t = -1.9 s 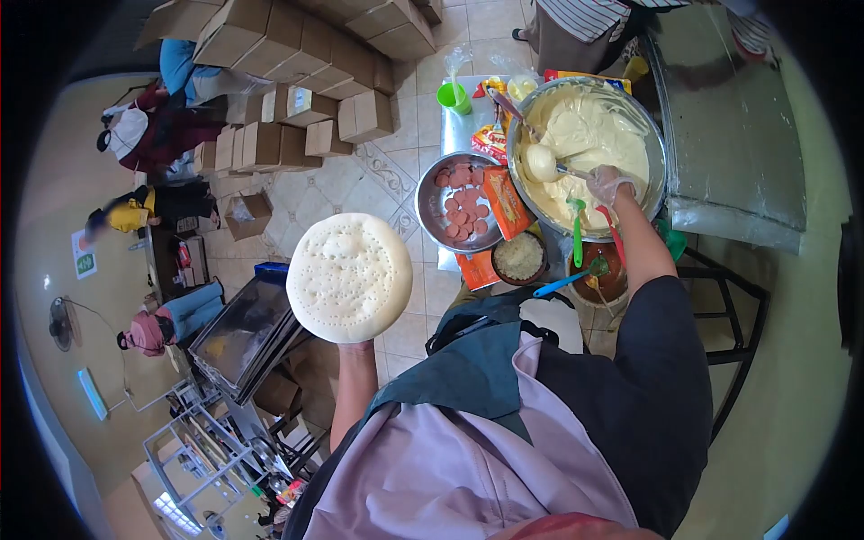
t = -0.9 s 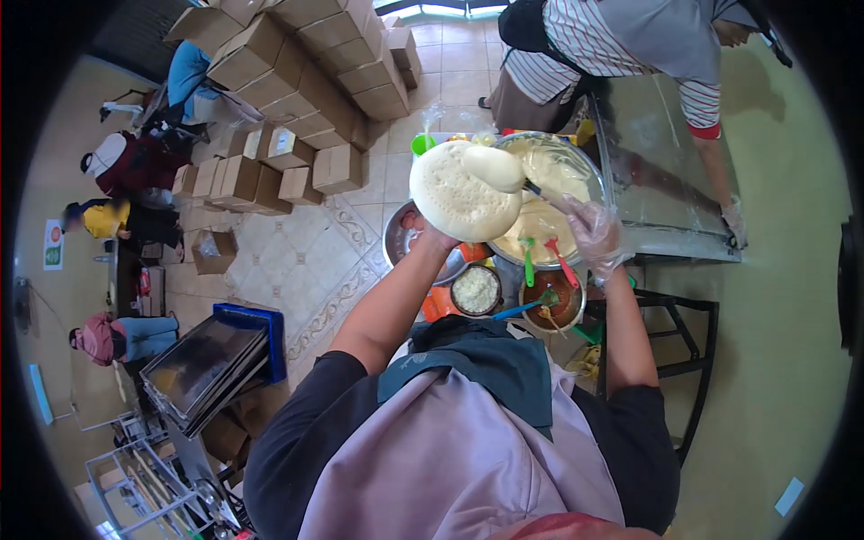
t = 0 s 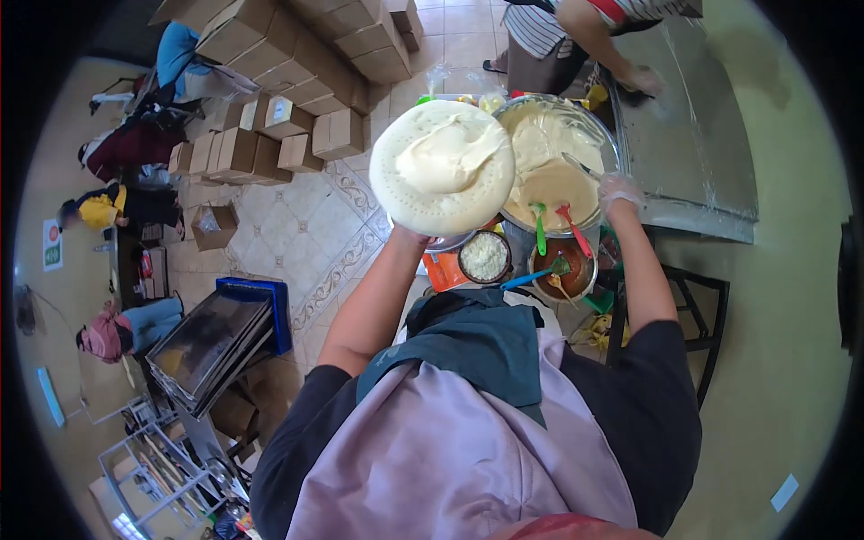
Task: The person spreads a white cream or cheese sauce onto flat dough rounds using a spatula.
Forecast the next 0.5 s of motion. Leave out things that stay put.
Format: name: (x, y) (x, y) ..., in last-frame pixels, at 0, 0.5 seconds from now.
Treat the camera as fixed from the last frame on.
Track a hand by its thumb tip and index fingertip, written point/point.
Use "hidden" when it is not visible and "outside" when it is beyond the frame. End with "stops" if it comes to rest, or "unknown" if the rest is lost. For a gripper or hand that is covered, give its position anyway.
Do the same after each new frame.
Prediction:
long-handled metal spoon: (578, 165) (525, 181)
right hand: (605, 185)/(607, 179) (549, 195)/(553, 195)

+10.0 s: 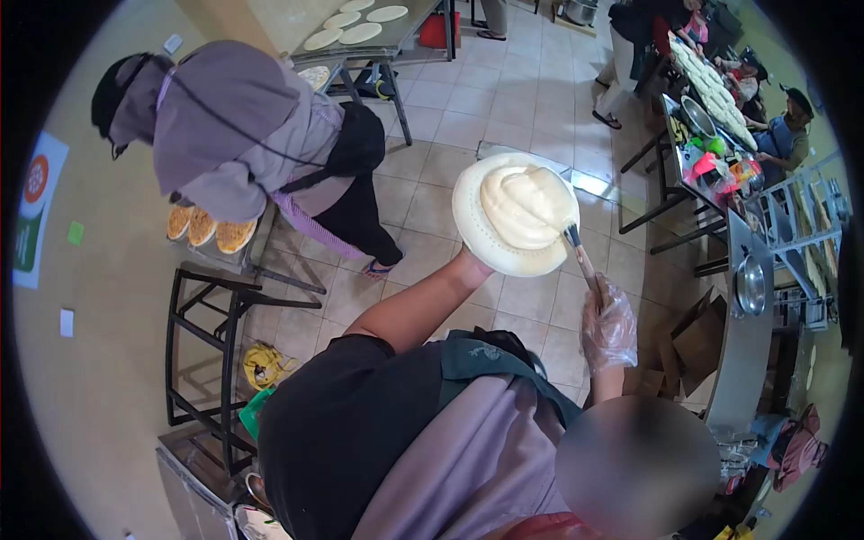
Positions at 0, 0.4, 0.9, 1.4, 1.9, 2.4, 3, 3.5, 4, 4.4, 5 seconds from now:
pricked dough round: hidden (491, 103) (423, 53) (392, 16) hidden hidden hidden (350, 13) (348, 20) (347, 25) (350, 14)
long-handled metal spoon: (574, 239) (533, 120) (456, 37) outside (381, 2) (371, 31) (375, 11) (363, 6) (363, 5) (345, 12) (341, 42)
right hand: (594, 296)/(599, 280) (563, 146)/(561, 142) (486, 41)/(479, 45) outside/(433, 2) outside/(399, 2) (392, 23)/(385, 26) (392, 4)/(387, 9) (380, 1)/(371, 3) outside/(372, 5) (360, 5)/(356, 11) (360, 34)/(352, 35)

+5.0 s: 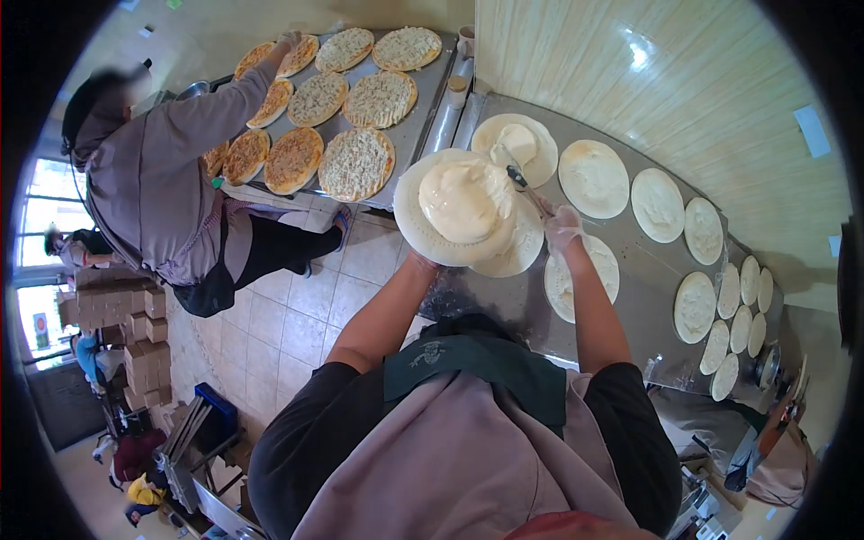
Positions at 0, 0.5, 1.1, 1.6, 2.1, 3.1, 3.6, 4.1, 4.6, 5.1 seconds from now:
pricked dough round: (474, 210) (480, 216) (558, 217) (570, 224) (560, 245) (582, 257) (578, 272) (542, 282) (538, 283) (562, 287)
long-handled metal spoon: (518, 178) (538, 197) (594, 241) (626, 186) (600, 205) (609, 297) (610, 326) (621, 300) (583, 312) (621, 285)
right hand: (545, 215)/(547, 198) (568, 248)/(564, 226) (618, 271)/(602, 262) (636, 220)/(635, 208) (625, 246)/(623, 226) (623, 341)/(621, 323) (625, 368)/(614, 343) (632, 340)/(635, 323) (612, 349)/(607, 332) (641, 329)/(640, 307)

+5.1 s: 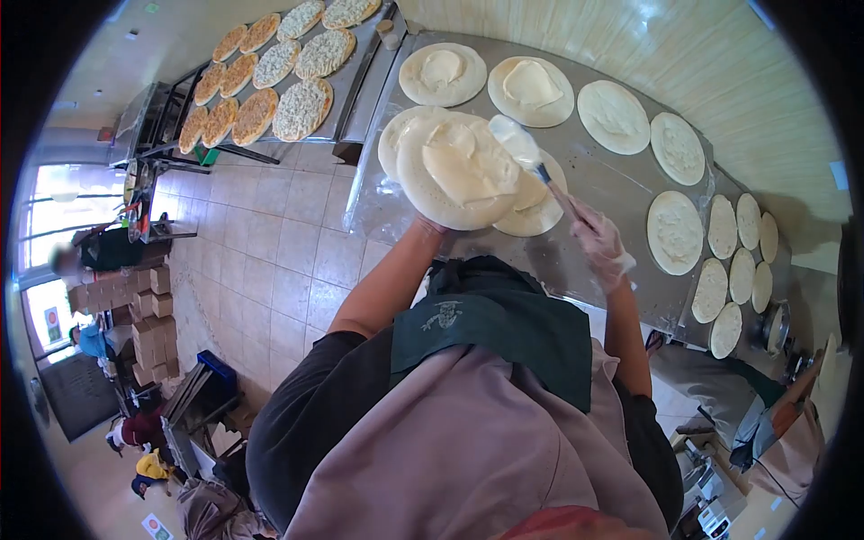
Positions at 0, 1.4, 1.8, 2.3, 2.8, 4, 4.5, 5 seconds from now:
pricked dough round: (458, 170) hidden hidden hidden (543, 157) (648, 226) (640, 202) (622, 215)
long-handled metal spoon: (543, 173) (456, 76) (442, 93) (489, 106) (622, 192) (701, 281) (682, 267) (630, 266)
right hand: (578, 226)/(574, 200) (488, 104)/(485, 91) (483, 121)/(471, 103) (535, 152)/(526, 143) (637, 254)/(645, 228) (683, 326)/(688, 312) (667, 310)/(675, 297) (629, 314)/(639, 298)

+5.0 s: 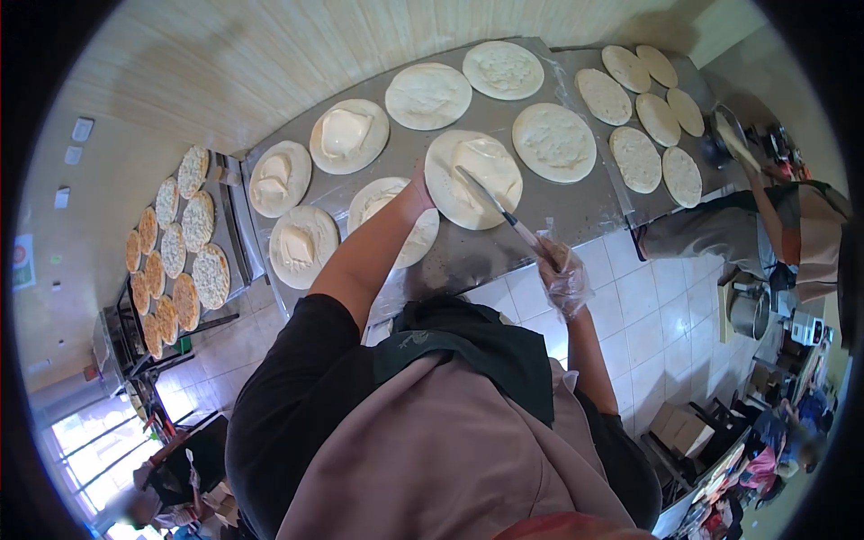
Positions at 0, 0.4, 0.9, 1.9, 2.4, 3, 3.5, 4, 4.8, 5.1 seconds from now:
pricked dough round: (474, 180) (493, 183) (493, 183) hidden hidden hidden hidden hidden hidden hidden
long-handled metal spoon: (510, 219) (517, 222) (520, 221) (263, 303) (218, 432) (187, 332) (180, 327) (172, 338) (175, 411) (152, 405)
pricked dough round: (553, 142) (553, 142) (557, 142) (232, 436) (244, 474) (186, 428) (165, 392) (162, 380) hidden hidden
left hand: (437, 139)/(469, 142) (473, 117)/(458, 126) (546, 127)/(529, 115) (222, 450)/(211, 425) (241, 477)/(230, 467) (178, 421)/(168, 409) (160, 393)/(153, 374) (159, 387)/(153, 369) unknown
right hand: (544, 259)/(541, 238) (540, 264)/(540, 247) (535, 268)/(528, 259) (308, 318)/(302, 300) (233, 440)/(233, 418) (218, 335)/(212, 333) (204, 336)/(200, 331) (190, 352)/(189, 343) (179, 404)/(179, 398) (156, 399)/(156, 397)

